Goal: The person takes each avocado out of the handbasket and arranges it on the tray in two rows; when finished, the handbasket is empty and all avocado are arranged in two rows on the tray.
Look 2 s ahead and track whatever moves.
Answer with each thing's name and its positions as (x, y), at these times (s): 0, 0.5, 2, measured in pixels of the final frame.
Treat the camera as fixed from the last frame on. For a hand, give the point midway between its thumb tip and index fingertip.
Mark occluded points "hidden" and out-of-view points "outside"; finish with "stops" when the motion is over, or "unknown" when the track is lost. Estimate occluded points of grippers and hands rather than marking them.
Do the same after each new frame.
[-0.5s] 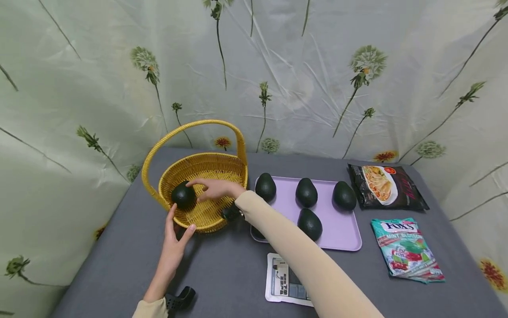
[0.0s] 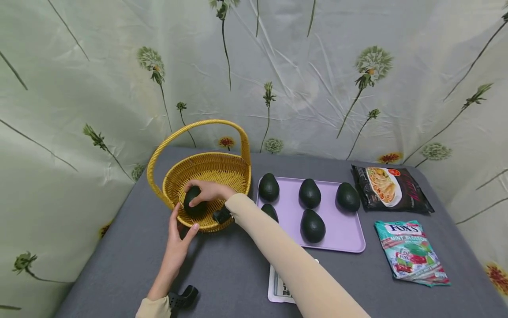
dark green avocado: (194, 202) (232, 182) (353, 230)
right hand: (184, 199) (221, 178) (347, 224)

